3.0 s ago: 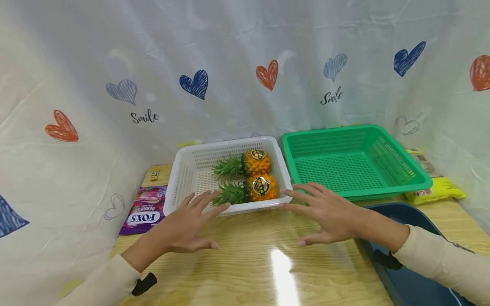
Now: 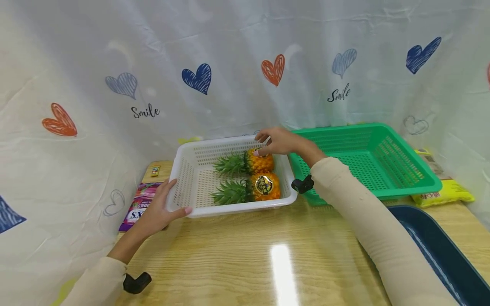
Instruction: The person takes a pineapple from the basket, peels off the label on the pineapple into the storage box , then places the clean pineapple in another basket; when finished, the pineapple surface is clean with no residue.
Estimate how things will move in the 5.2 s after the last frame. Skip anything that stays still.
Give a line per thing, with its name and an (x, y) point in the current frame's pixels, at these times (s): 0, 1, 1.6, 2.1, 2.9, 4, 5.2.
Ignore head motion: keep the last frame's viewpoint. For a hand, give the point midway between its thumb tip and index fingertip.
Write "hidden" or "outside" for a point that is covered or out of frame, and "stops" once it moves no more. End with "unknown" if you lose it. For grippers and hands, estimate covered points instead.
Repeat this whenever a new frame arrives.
small pineapple with green crown: (250, 162) (248, 161) (248, 162) (247, 162) (249, 161) (247, 152) (260, 154)
round black and gold label: (260, 152) (260, 152) (260, 152) (260, 152) (256, 150) (257, 142) (279, 143)
right hand: (253, 147) (249, 155) (248, 158) (247, 160) (248, 159) (247, 149) (263, 149)

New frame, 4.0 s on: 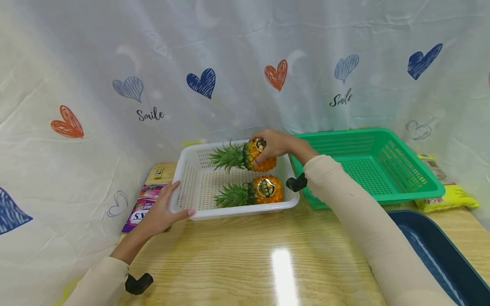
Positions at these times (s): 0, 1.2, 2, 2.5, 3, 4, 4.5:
small pineapple with green crown: (250, 155) (263, 156) (281, 195) (288, 225) (290, 248) stops
round black and gold label: (260, 144) (282, 145) (302, 187) (311, 217) (312, 241) stops
left hand: (182, 194) (182, 194) (182, 193) (182, 193) (182, 192) (182, 191) (193, 190)
right hand: (250, 152) (266, 152) (284, 194) (290, 223) (292, 247) (294, 245) (295, 244)

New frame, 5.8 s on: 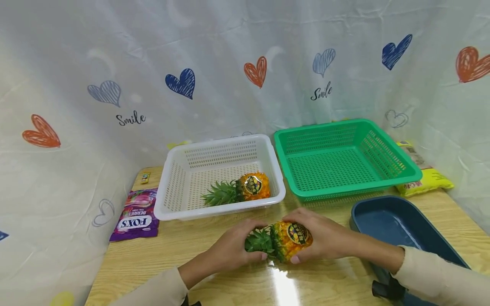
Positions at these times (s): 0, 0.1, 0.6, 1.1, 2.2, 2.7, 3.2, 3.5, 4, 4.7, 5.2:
round black and gold label: (299, 234) (299, 234) (299, 234) (298, 235) (298, 239) (301, 240) (308, 235) (317, 237) (345, 230) (371, 222) (370, 224)
right hand: (284, 240) (286, 238) (292, 226) (293, 228) (295, 231) (298, 233) (309, 228) (319, 229) (345, 223) (373, 215) (371, 217)

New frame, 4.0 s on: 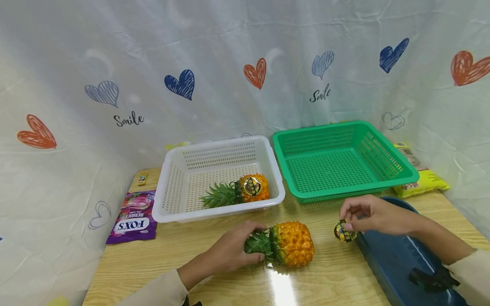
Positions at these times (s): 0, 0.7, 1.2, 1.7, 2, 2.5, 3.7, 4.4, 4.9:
round black and gold label: (345, 231) (371, 223) (369, 225) (367, 227) stops
right hand: (345, 224) (372, 215) (370, 218) (366, 220) (370, 218) (369, 211) (296, 227) (283, 237) (279, 242)

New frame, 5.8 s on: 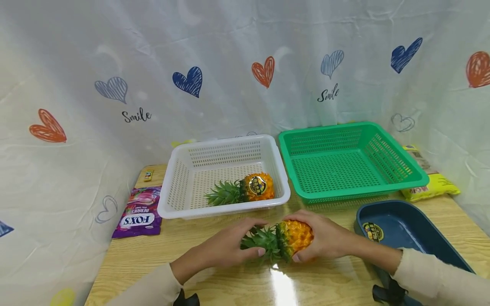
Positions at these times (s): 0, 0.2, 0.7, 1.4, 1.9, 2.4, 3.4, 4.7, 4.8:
small pineapple with green crown: (284, 240) (288, 237) (308, 225) (329, 193) (334, 160) (342, 146) (334, 143) (328, 146) (328, 146)
left hand: (266, 236) (260, 231) (227, 211) (211, 215) stops
right hand: (285, 239) (289, 236) (309, 222) (332, 195) (340, 166) (345, 150) (340, 144) (336, 146) (336, 146)

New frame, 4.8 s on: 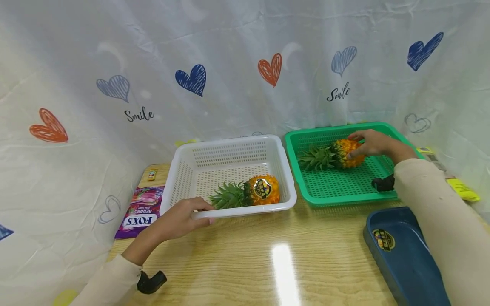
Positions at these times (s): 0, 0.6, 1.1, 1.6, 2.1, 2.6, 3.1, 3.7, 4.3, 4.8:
left hand: (214, 219) (214, 218) (214, 219) (214, 219) (206, 206) (180, 192) (176, 196) stops
right hand: (346, 148) (351, 142) (347, 134) (315, 145) (280, 162) (260, 170) (249, 182) stops

